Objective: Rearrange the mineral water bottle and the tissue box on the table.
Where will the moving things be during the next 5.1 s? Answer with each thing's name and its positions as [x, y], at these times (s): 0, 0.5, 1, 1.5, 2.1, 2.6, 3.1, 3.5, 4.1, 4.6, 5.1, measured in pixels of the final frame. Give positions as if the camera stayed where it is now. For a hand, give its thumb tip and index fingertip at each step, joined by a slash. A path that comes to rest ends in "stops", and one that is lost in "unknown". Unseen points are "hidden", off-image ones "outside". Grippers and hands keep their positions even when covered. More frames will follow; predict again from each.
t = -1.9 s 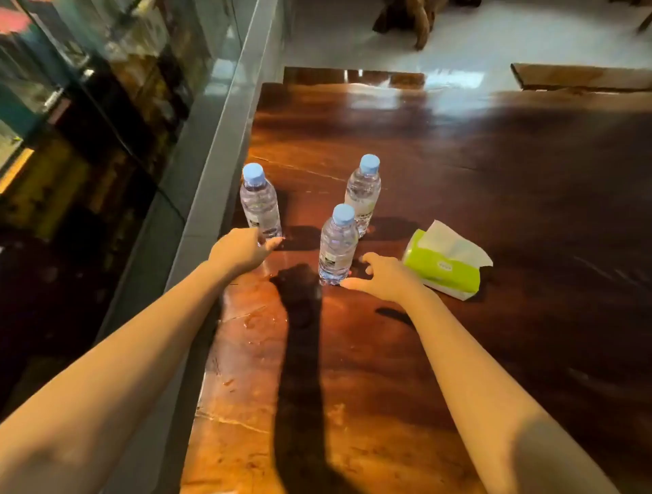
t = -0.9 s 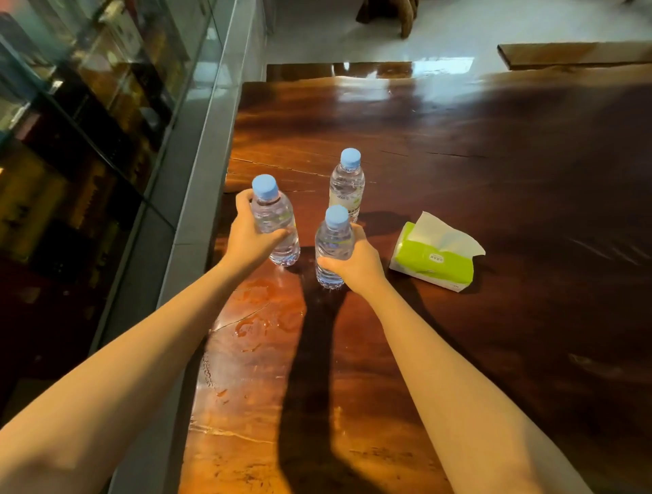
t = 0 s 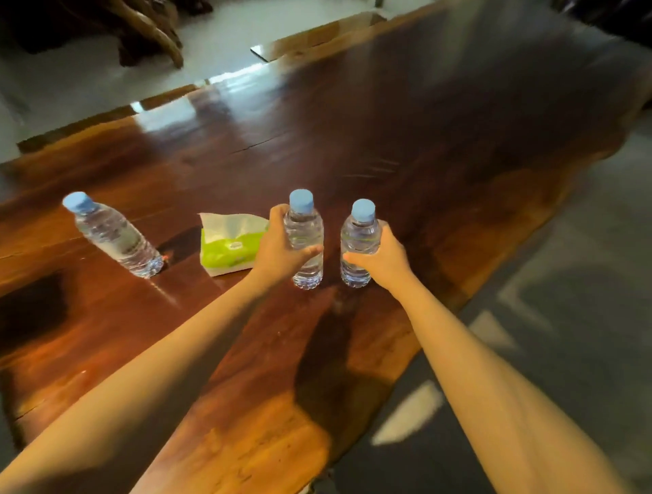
clear water bottle with blue cap: [304, 240] [361, 244] stops
clear water bottle with blue cap: [360, 244] [414, 245] [417, 246] [409, 252] stops
clear water bottle with blue cap: [115, 236] [115, 236] [115, 236] [115, 236] [115, 236] [119, 232] [140, 243] [200, 261] [300, 273] [291, 278] [291, 278]
green soft tissue pack: [232, 247] [232, 247] [232, 247] [232, 247] [232, 247] [244, 244] [250, 245] [296, 287] [401, 313] [393, 311] [393, 311]
left hand: [322, 248]/[295, 211] [377, 254]/[356, 217] [381, 256]/[356, 218] [297, 233]/[258, 188] [119, 263]/[36, 248] [139, 230]/[94, 214] [163, 241]/[126, 226] [225, 268]/[197, 238] [323, 280]/[296, 248] [319, 286]/[284, 234] [75, 280]/[32, 230]
right hand: [342, 255]/[363, 224] [395, 252]/[421, 228] [398, 255]/[425, 232] [374, 198]/[436, 137] [195, 278]/[194, 226] [217, 266]/[207, 235] [243, 262]/[218, 234] [296, 316]/[266, 281] [388, 329]/[367, 297] [358, 317]/[368, 279] [101, 254]/[112, 186]

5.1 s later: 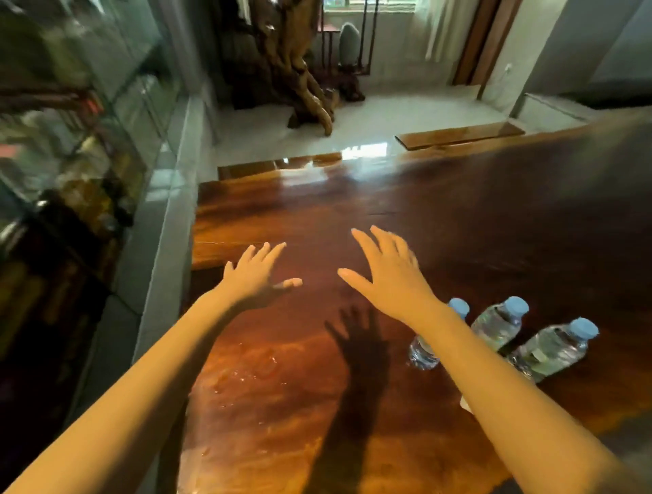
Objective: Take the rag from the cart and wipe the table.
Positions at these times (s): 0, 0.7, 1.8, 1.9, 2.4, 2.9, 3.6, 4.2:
left hand: [301, 278]/[284, 238] [124, 338]/[84, 304] unknown
right hand: [343, 269]/[356, 228] [174, 319]/[186, 278] unknown

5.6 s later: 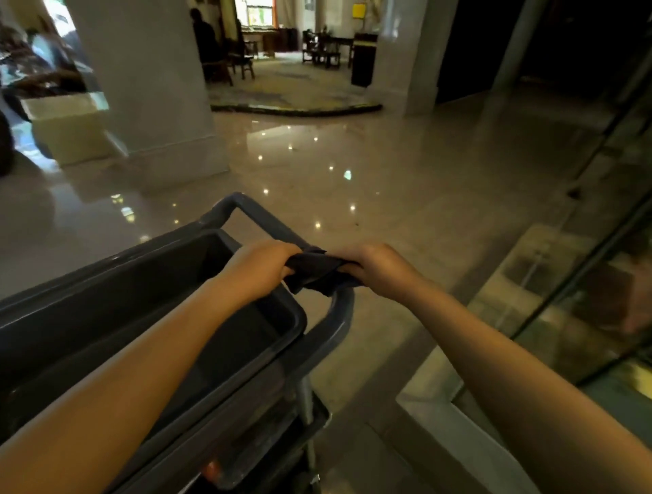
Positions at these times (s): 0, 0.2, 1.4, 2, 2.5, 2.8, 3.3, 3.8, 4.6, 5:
dark grey-purple rag: [319, 271] [411, 285] hidden hidden hidden hidden hidden hidden hidden hidden
left hand: [295, 266]/[304, 262] [387, 276]/[393, 267] unknown
right hand: [340, 267]/[321, 261] [436, 286]/[416, 277] unknown

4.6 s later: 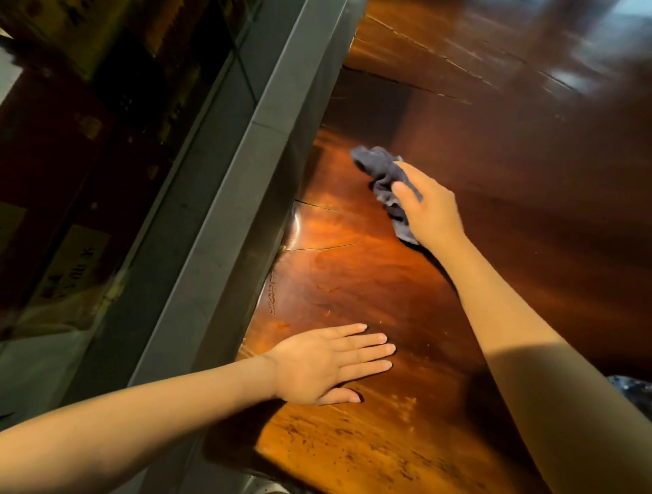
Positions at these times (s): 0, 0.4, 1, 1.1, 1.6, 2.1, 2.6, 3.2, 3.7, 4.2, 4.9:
dark grey-purple rag: [389, 189] [355, 232] [378, 221] [366, 200] [361, 264] [371, 200] [375, 250] [365, 274] [385, 229] [384, 227] [306, 293]
left hand: [361, 389]/[389, 353] [361, 389]/[388, 352] [359, 388]/[386, 351] [358, 390]/[387, 352] [360, 389]/[387, 352] [360, 394]/[388, 352] [358, 402]/[389, 352] [358, 401]/[388, 352] [370, 382]/[396, 336] [378, 257]/[396, 216] [267, 367]/[279, 339]
right hand: [396, 184]/[387, 162] [331, 253]/[318, 231] [363, 236]/[353, 206] [347, 209]/[339, 183] [349, 295]/[333, 266] [345, 214]/[344, 186] [353, 283]/[350, 241] [355, 307]/[346, 272] [367, 259]/[373, 216] [407, 273]/[419, 231] [330, 366]/[311, 325]

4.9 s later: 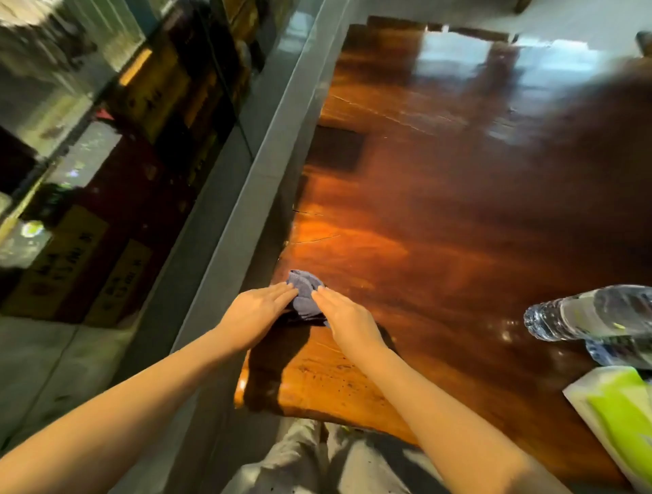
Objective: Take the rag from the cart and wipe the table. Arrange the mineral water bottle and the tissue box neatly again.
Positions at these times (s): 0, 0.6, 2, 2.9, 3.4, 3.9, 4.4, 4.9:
clear water bottle with blue cap: hidden hidden outside outside outside [413, 226] [394, 224] [406, 234]
clear water bottle with blue cap: [594, 314] [594, 314] [594, 314] [556, 296] [377, 213] [322, 219] [313, 214] [305, 212]
dark grey-purple rag: [305, 296] [301, 343] [285, 344] stops
left hand: [282, 320]/[290, 301] [307, 379]/[291, 329] outside [643, 331]/[638, 270] [421, 227]/[402, 175] [349, 220]/[328, 181] [339, 214]/[321, 172] [376, 194]/[332, 116]
right hand: [328, 315]/[312, 287] [316, 383]/[316, 336] outside outside outside [395, 231]/[423, 198] [372, 232]/[403, 195] [389, 243]/[432, 190]

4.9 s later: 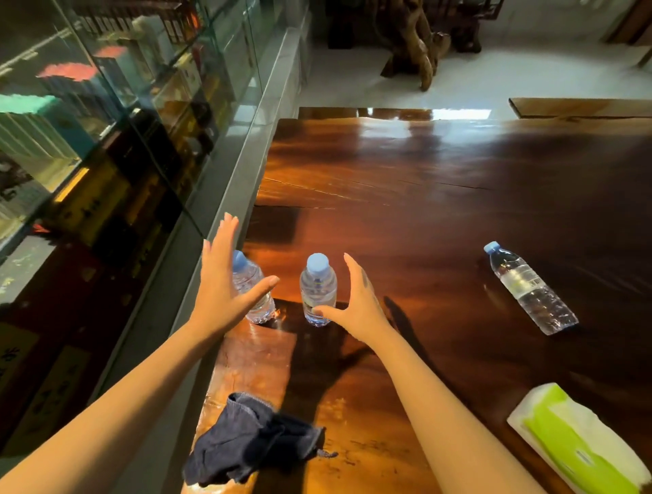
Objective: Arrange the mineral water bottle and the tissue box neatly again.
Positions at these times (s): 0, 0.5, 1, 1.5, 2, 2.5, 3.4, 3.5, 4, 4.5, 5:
clear water bottle with blue cap: [529, 289] [529, 289] [543, 274] [538, 268] [536, 271] [397, 267] [373, 288] stops
green soft tissue pack: [578, 443] [578, 443] [601, 466] [589, 462] [557, 437] [450, 410] [437, 374] [447, 359] [449, 315] stops
left hand: [280, 272]/[234, 213] [542, 381]/[541, 305] [600, 468]/[605, 402] [551, 459]/[610, 432] [523, 441]/[573, 401] [427, 423]/[460, 373] [427, 396]/[445, 343] [445, 380]/[456, 329] [447, 339]/[449, 290] [457, 348]/[453, 286] [415, 411]/[395, 351]
right hand: [314, 308]/[345, 254] [535, 308]/[587, 288] [548, 301]/[587, 279] [547, 293]/[583, 274] [529, 293]/[544, 286] [391, 308]/[404, 273] [428, 301]/[439, 258] [458, 309]/[462, 266] [468, 338]/[467, 291] [464, 345]/[473, 288] [438, 399]/[450, 334]

